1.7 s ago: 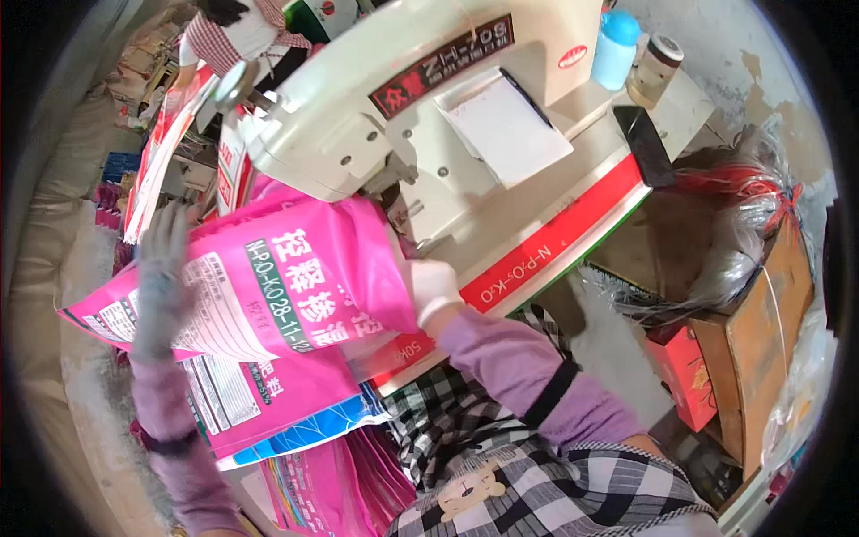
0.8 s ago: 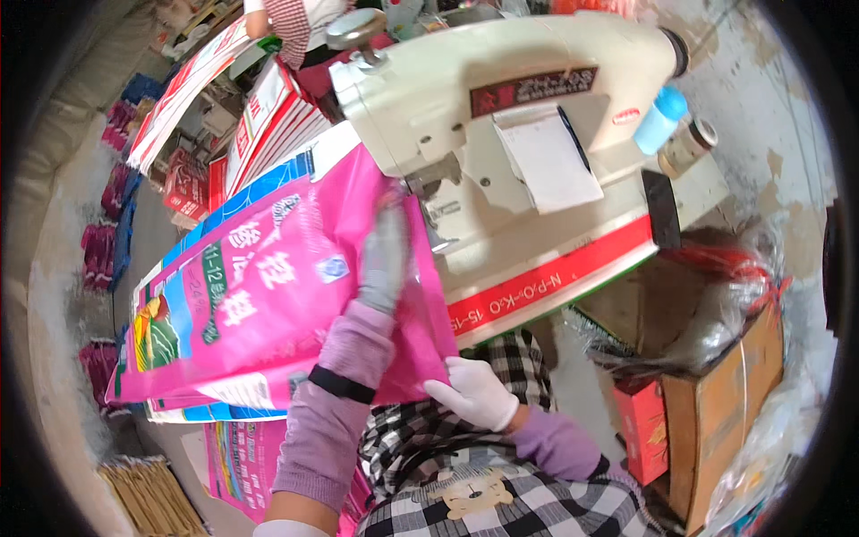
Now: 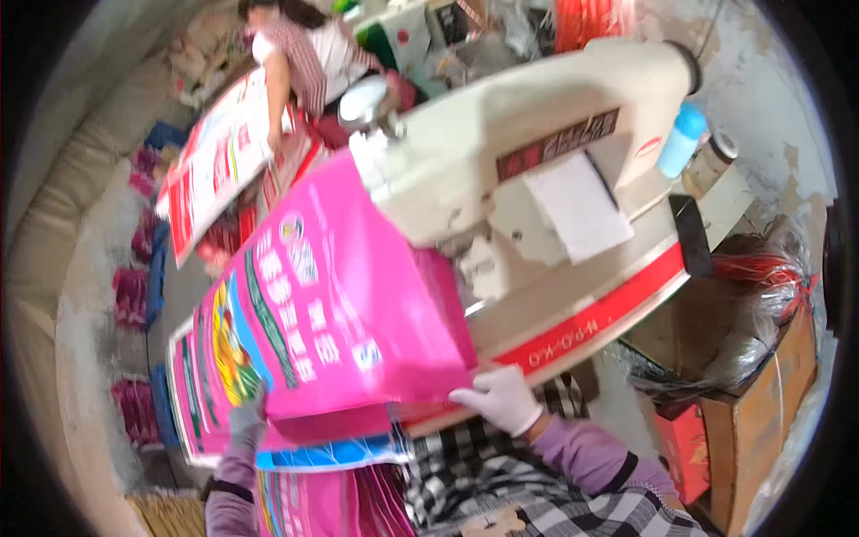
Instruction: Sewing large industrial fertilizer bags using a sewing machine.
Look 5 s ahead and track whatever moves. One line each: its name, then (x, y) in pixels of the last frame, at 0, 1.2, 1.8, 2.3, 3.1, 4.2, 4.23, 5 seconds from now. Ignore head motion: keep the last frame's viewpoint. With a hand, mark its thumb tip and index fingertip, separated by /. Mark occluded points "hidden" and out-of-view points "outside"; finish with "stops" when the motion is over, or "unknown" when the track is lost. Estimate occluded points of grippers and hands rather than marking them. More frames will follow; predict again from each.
pink fertilizer bag: (322, 302) (253, 453) (257, 536) (313, 515) stops
pink fertilizer bag: (195, 396) (195, 396) (195, 396) (195, 396) (238, 404) (238, 403) (239, 402) (237, 421)
left hand: (267, 406)/(265, 374) (320, 507)/(295, 509) outside (364, 476)/(331, 468) (390, 392)/(393, 383) (373, 390)/(347, 362) (373, 390)/(348, 362) (333, 490)/(328, 492)
right hand: (453, 387)/(467, 384) (383, 410)/(362, 390) (350, 464)/(335, 454) (407, 496)/(403, 494) (392, 375)/(400, 384) (359, 409)/(358, 403) (361, 407)/(359, 401) (355, 393)/(356, 377)

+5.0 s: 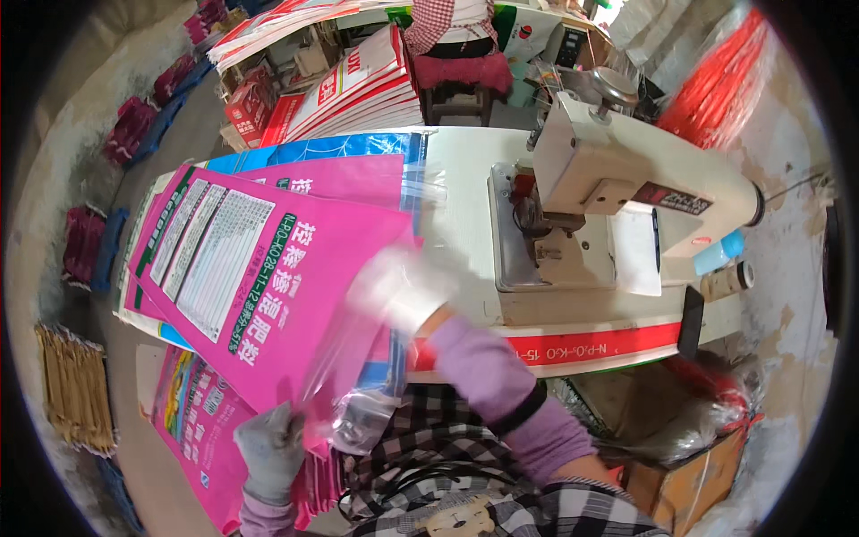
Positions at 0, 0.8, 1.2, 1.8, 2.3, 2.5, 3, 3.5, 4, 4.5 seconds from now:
pink fertilizer bag: (268, 289) (263, 317) (324, 266) (392, 288) (375, 219) (384, 229) (368, 236) (368, 229) (382, 239) (372, 244)
left hand: (303, 415)/(297, 416) (228, 434)/(226, 420) (325, 152)/(337, 138) (470, 199)/(474, 195) (461, 389)/(441, 385) (483, 371)/(486, 365) (450, 401)/(451, 396) (485, 419)/(473, 418) (530, 408)/(525, 378) (485, 395)/(480, 389)
right hand: (371, 317)/(376, 302) (350, 299)/(338, 288) (427, 347)/(429, 324) (518, 383)/(521, 362) (442, 338)/(441, 322) (504, 322)/(483, 306) (485, 327)/(496, 300) (487, 289)/(493, 288) (496, 343)/(497, 309) (499, 333)/(517, 290)

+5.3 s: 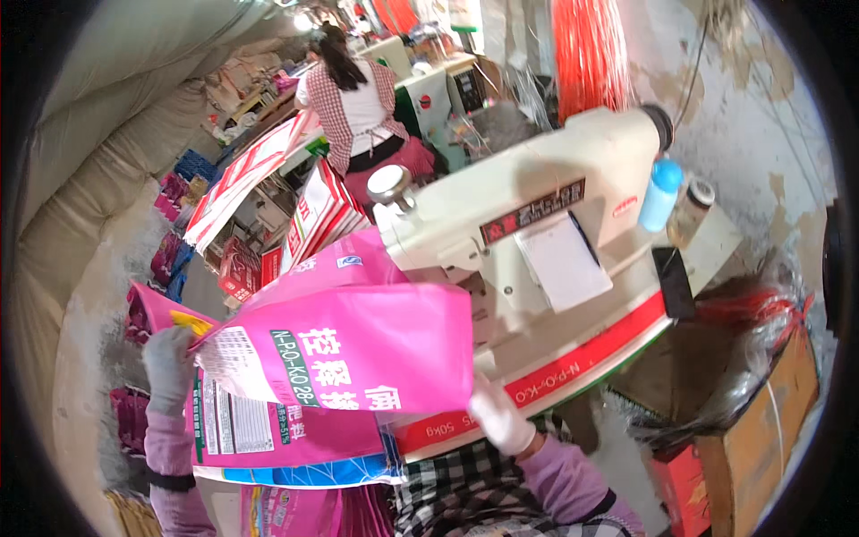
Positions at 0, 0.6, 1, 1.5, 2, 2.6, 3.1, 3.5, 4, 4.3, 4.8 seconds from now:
pink fertilizer bag: (329, 342) (311, 373) (324, 390) (332, 330) (316, 386) (266, 447) (284, 434) (268, 447) (244, 536) (292, 524) (298, 527)
left hand: (194, 346)/(189, 334) (438, 322)/(434, 309) (452, 352)/(439, 325) (289, 428)/(281, 401) (260, 465)/(247, 457) outside/(288, 532) (350, 375)/(327, 358) (292, 510)/(257, 513) outside outside outside
right hand: (451, 407)/(441, 370) (439, 462)/(451, 457) (443, 462)/(470, 467) (436, 419)/(442, 415) (348, 337)/(343, 299) (397, 387)/(384, 366) (426, 427)/(428, 430) (391, 408)/(379, 392) (320, 481)/(317, 477) (370, 472)/(346, 462) (421, 488)/(401, 482)

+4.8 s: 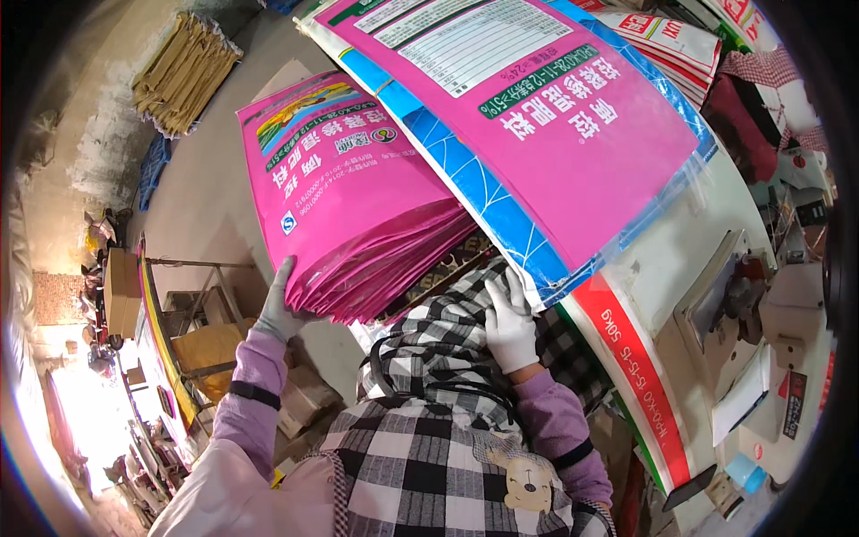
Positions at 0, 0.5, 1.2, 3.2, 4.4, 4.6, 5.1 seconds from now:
pink fertilizer bag: (342, 181) (343, 171) (688, 462) stops
pink fertilizer bag: (537, 87) (537, 87) (531, 89) (488, 111) (423, 94) (561, 163) (592, 237)
left hand: (284, 259)/(317, 263) (291, 260)/(263, 232) (610, 275)/(623, 267) (421, 254)/(433, 235) outside (682, 125)/(699, 129) (698, 242)/(701, 257)
right hand: (495, 309)/(493, 282) (519, 339)/(515, 322) (655, 265)/(621, 255) (655, 202)/(660, 200) (556, 269)/(568, 239) (612, 323)/(630, 310) (609, 396)/(617, 384)

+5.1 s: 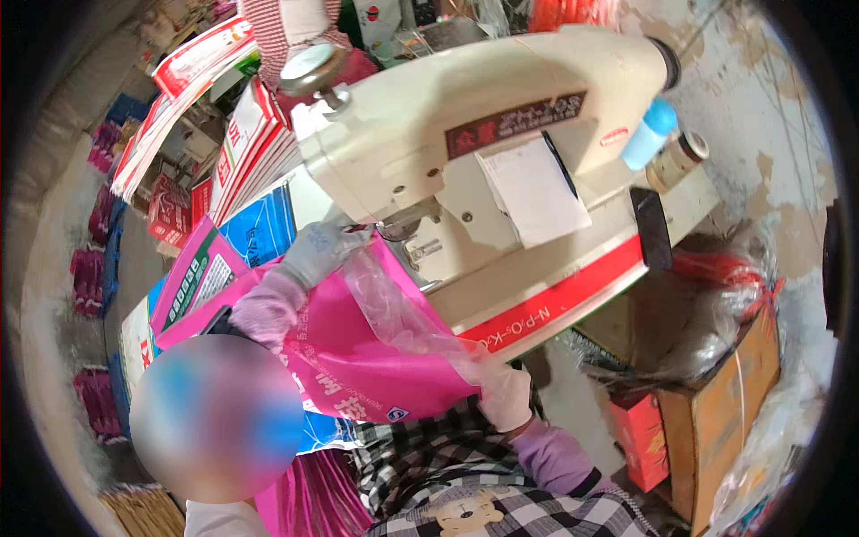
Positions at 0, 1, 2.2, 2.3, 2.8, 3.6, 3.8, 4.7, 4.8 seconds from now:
pink fertilizer bag: (349, 336) (276, 308) (285, 302) (300, 272) (284, 272) (258, 315) (286, 321) (295, 339) (295, 297)
left hand: (345, 249)/(363, 244) (379, 440)/(366, 443) (337, 427)/(331, 433) (411, 429)/(372, 401) (352, 399)/(356, 392) (138, 415)/(123, 397) (206, 404)/(168, 352) (315, 437)/(305, 413) (243, 403)/(239, 374)
right hand: (471, 381)/(461, 370) (357, 385)/(347, 379) (390, 301)/(392, 287) (392, 289)/(398, 295) (420, 344)/(417, 296) (377, 388)/(366, 372) (372, 431)/(367, 416) (432, 393)/(437, 385) (404, 391)/(417, 382)

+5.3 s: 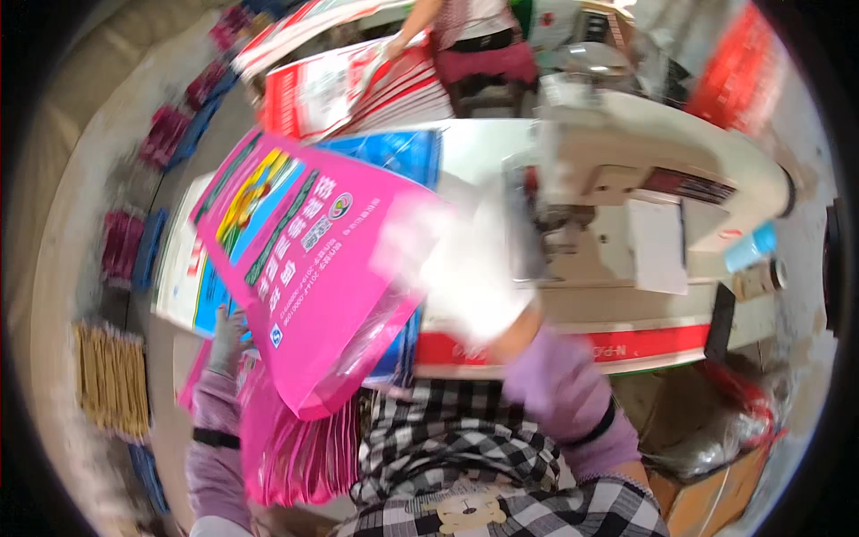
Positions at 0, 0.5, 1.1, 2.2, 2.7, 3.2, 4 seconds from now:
pink fertilizer bag: (322, 262) (267, 309) (251, 417) (263, 406) (259, 413) (200, 400) hidden
dark printed plywood board: hidden hidden (367, 434) (396, 418) (371, 504) (296, 422) hidden
left hand: (250, 316)/(237, 301) (195, 417)/(209, 407) (286, 491)/(285, 489) (318, 480)/(322, 478) (314, 471)/(320, 468) (331, 486)/(330, 478) (380, 324)/(394, 319)
right hand: (377, 283)/(384, 267) (378, 266)/(365, 263) (340, 371)/(327, 355) (382, 397)/(394, 386) (409, 494)/(416, 492) (326, 406)/(328, 412) (683, 428)/(686, 424)

